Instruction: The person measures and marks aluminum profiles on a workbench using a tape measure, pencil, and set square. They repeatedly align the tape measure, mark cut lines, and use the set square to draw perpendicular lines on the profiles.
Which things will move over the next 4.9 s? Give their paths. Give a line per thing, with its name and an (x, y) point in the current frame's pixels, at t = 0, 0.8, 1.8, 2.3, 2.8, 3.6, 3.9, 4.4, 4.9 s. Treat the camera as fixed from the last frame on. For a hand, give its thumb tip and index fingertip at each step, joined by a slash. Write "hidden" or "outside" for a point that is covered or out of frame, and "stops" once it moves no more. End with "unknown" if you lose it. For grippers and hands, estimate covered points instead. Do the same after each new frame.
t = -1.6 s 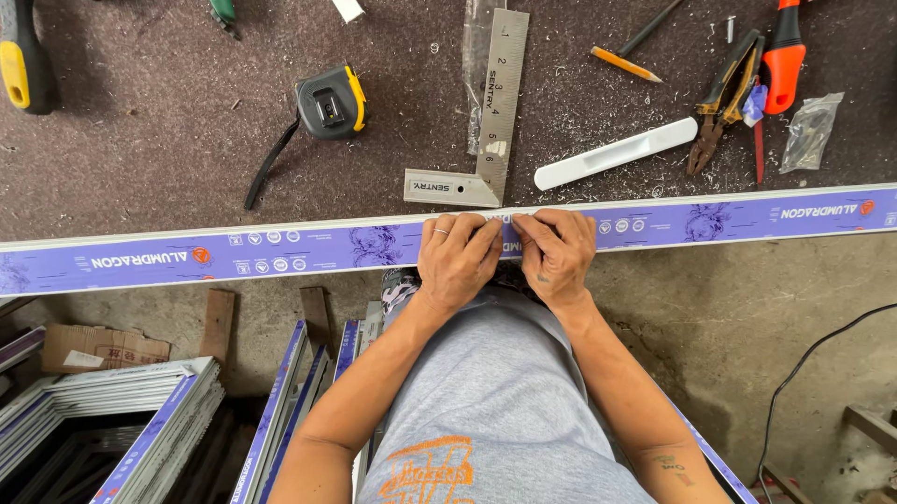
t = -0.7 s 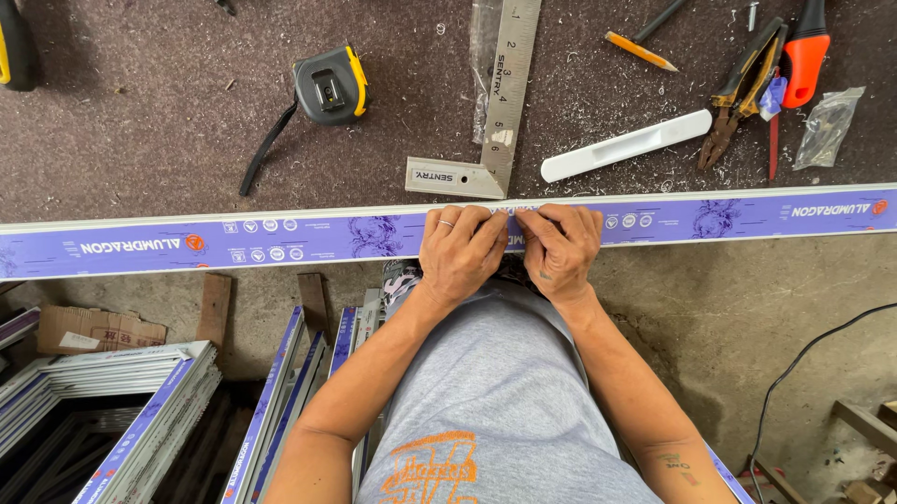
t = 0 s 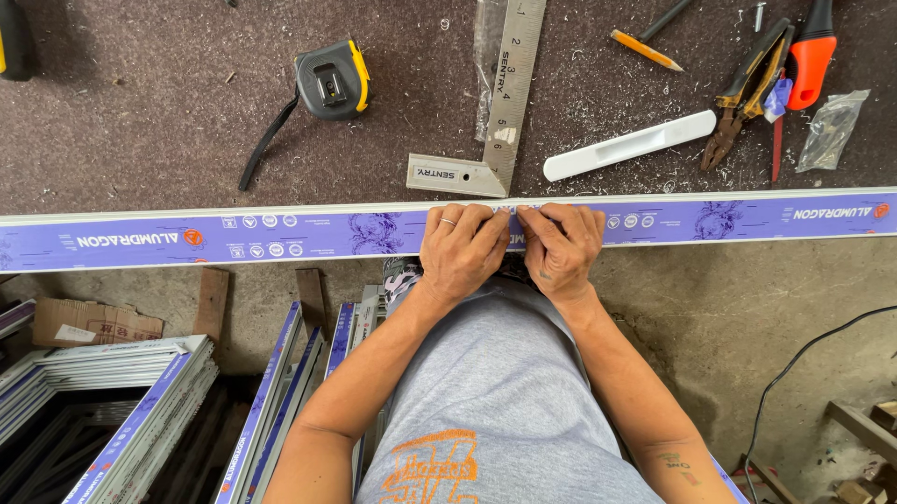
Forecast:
aluminum frame with purple film: (476, 228) (479, 228) (479, 230) (481, 231) (481, 236) (512, 209) (498, 204) (486, 189) (492, 187)
left hand: (504, 225)/(505, 210) (505, 225)/(506, 210) (503, 224)/(504, 213) (504, 224)/(505, 214) (506, 228)/(505, 217) (524, 206)/(529, 182) (520, 202)/(522, 190) (518, 202)/(517, 188) (506, 200)/(506, 193)
right hand: (524, 215)/(521, 205) (524, 214)/(525, 213) (527, 209)/(528, 205) (527, 207)/(524, 205) (530, 215)/(530, 210) (550, 199)/(548, 177) (535, 182)/(533, 173) (515, 158)/(524, 157) (502, 159)/(511, 155)

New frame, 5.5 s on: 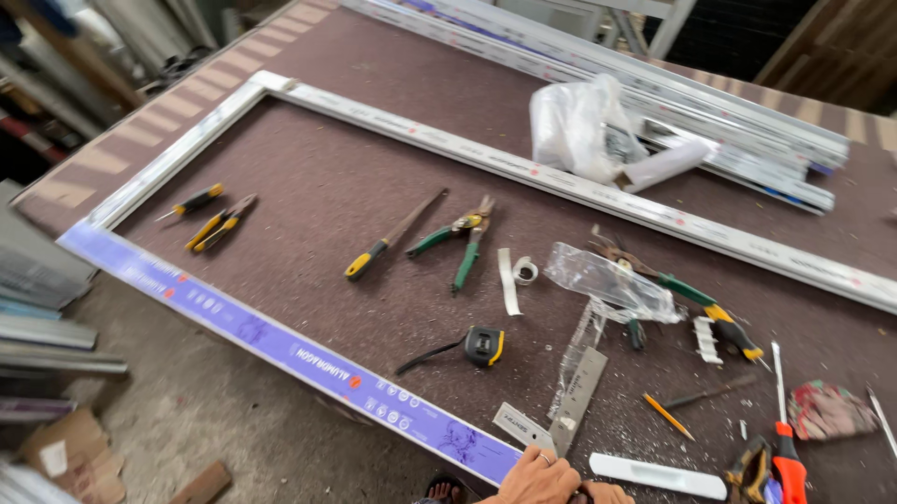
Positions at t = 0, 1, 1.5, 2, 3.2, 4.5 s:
aluminum frame with purple film: (561, 487) outside outside outside (518, 501) outside
right hand: (585, 479)/(588, 474) outside unknown

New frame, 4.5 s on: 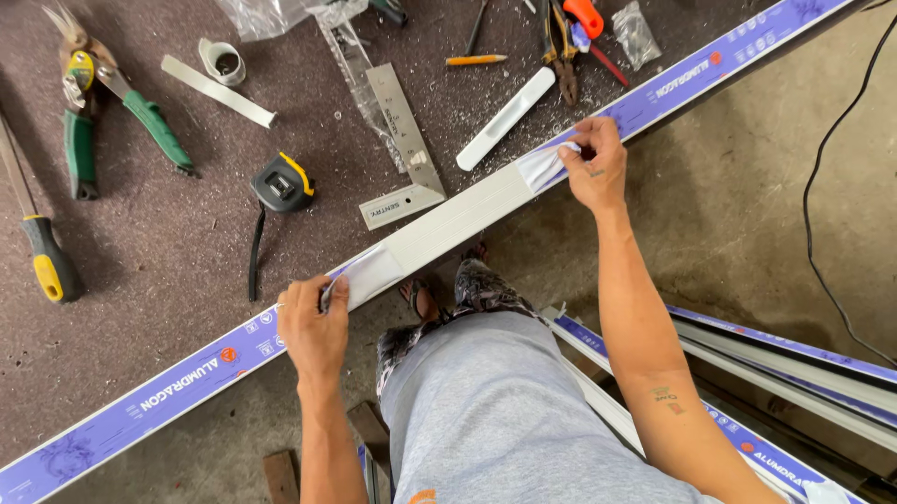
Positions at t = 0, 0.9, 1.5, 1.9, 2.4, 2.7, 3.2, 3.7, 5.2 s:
steel set square: (413, 157) (413, 157) (426, 132) (428, 130) (477, 236) (449, 235) (442, 222) stops
short orange pencil: (476, 60) (476, 60) (545, 36) (597, 225) (511, 270) (486, 261) (483, 257) (534, 288) (497, 243)
left hand: (342, 280)/(328, 284) (379, 224)/(362, 206) (415, 194)/(401, 170) (418, 186)/(412, 157) (469, 302)/(469, 280) (462, 311)/(448, 250) (456, 291)/(448, 226) (453, 286)/(445, 221) (454, 295)/(445, 229)
right hand: (565, 149)/(581, 129) (559, 74)/(562, 60) (557, 55)/(556, 32) (597, 238)/(586, 229) (494, 275)/(485, 279) (469, 266)/(463, 272) (467, 265)/(462, 268) (557, 252)/(522, 273) (486, 243)/(482, 233)

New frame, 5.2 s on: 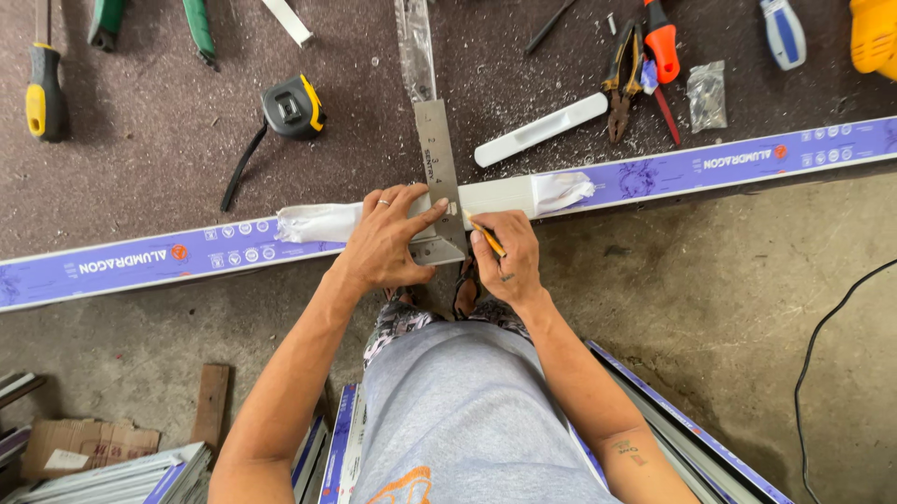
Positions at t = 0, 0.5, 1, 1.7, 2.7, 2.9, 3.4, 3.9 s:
black and yellow tape measure: (293, 108) (293, 108) (293, 108) (293, 108) (293, 108) (293, 108) (292, 84) (287, 230)
steel set square: (443, 196) (442, 199) (443, 196) (440, 188) (432, 86) (433, 77) (425, 97) (425, 97)
short orange pencil: (488, 238) (496, 240) (495, 257) (515, 287) (564, 257) (584, 273) (611, 267) (601, 202)
left hand: (428, 273)/(443, 204) (427, 273)/(442, 204) (429, 272)/(443, 204) (437, 276)/(434, 199) (418, 160)/(411, 95) (401, 117)/(400, 83) (331, 105)/(284, 49) (299, 245)/(274, 211)
right hand: (476, 233)/(477, 221) (483, 234)/(481, 224) (482, 252)/(480, 246) (509, 286)/(503, 276) (544, 266)/(544, 249) (567, 270)/(560, 255) (591, 253)/(582, 242) (560, 195)/(596, 187)

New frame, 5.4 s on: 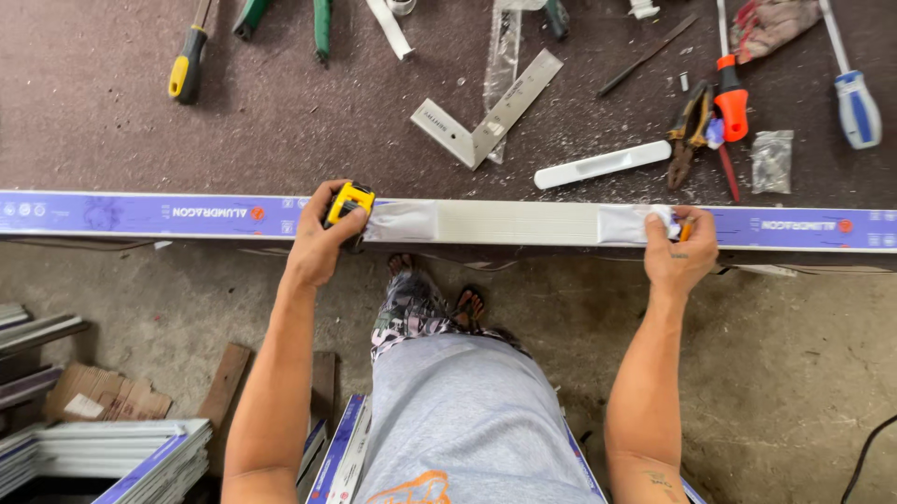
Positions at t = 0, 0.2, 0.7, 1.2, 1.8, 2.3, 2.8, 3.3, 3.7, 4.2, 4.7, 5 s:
black and yellow tape measure: (349, 207) (358, 204) (309, 202) (365, 243) (360, 232) (281, 221) (443, 332) (410, 257) (404, 254) (396, 273) (480, 382) (449, 347)
short orange pencil: (685, 230) (689, 245) (688, 249) (689, 240) (685, 249) (701, 247) (621, 314) (678, 244) (708, 244) (808, 317) (516, 356) (567, 338)
aluminum frame with purple film: (516, 223) (521, 231) (516, 238) (521, 229) (520, 238) (515, 232) (534, 244) (520, 233) (508, 231) (490, 225) stops
left hand: (365, 216)/(354, 189) (361, 207)/(358, 177) (328, 198)/(311, 172) (391, 258)/(365, 217) (379, 253)/(358, 210) (296, 231)/(278, 197) (447, 343)/(443, 275) (431, 262)/(411, 215) (424, 257)/(402, 215) (412, 271)/(391, 220) (482, 384)/(484, 295) (443, 342)/(460, 297)
right hand: (653, 217)/(677, 215) (657, 229)/(681, 227) (662, 234)/(678, 235) (659, 224)/(677, 226) (657, 232)/(674, 233) (669, 229)/(688, 229) (593, 291)/(618, 282) (648, 237)/(664, 243) (686, 234)/(701, 240) (778, 275)/(769, 276) (484, 375)/(494, 356) (531, 355)/(541, 341)

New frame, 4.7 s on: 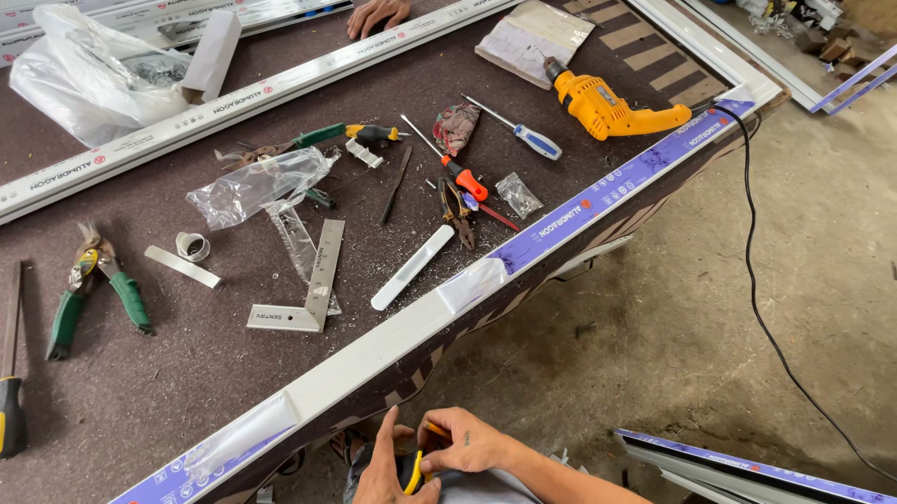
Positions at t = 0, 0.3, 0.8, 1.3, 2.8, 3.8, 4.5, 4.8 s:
black and yellow tape measure: (411, 473) (361, 463) (245, 439) (243, 428) (217, 449) (223, 454) (231, 443) (229, 443)
short orange pencil: (437, 430) (455, 384) (462, 276) (446, 272) (430, 286) (482, 263) (448, 287) (444, 290)
left hand: (432, 479)/(388, 404) (378, 470)/(370, 422) (265, 428)/(255, 426) (258, 417)/(253, 416) (240, 428)/(225, 436) (240, 436)/(226, 447) (245, 433)/(233, 450) (245, 431)/(233, 445)
right hand: (422, 468)/(423, 445) (438, 418)/(440, 402) (441, 291)/(445, 282) (432, 289)/(436, 281) (411, 302)/(419, 291) (461, 259)/(449, 262) (428, 294)/(434, 293) (424, 297)/(433, 295)

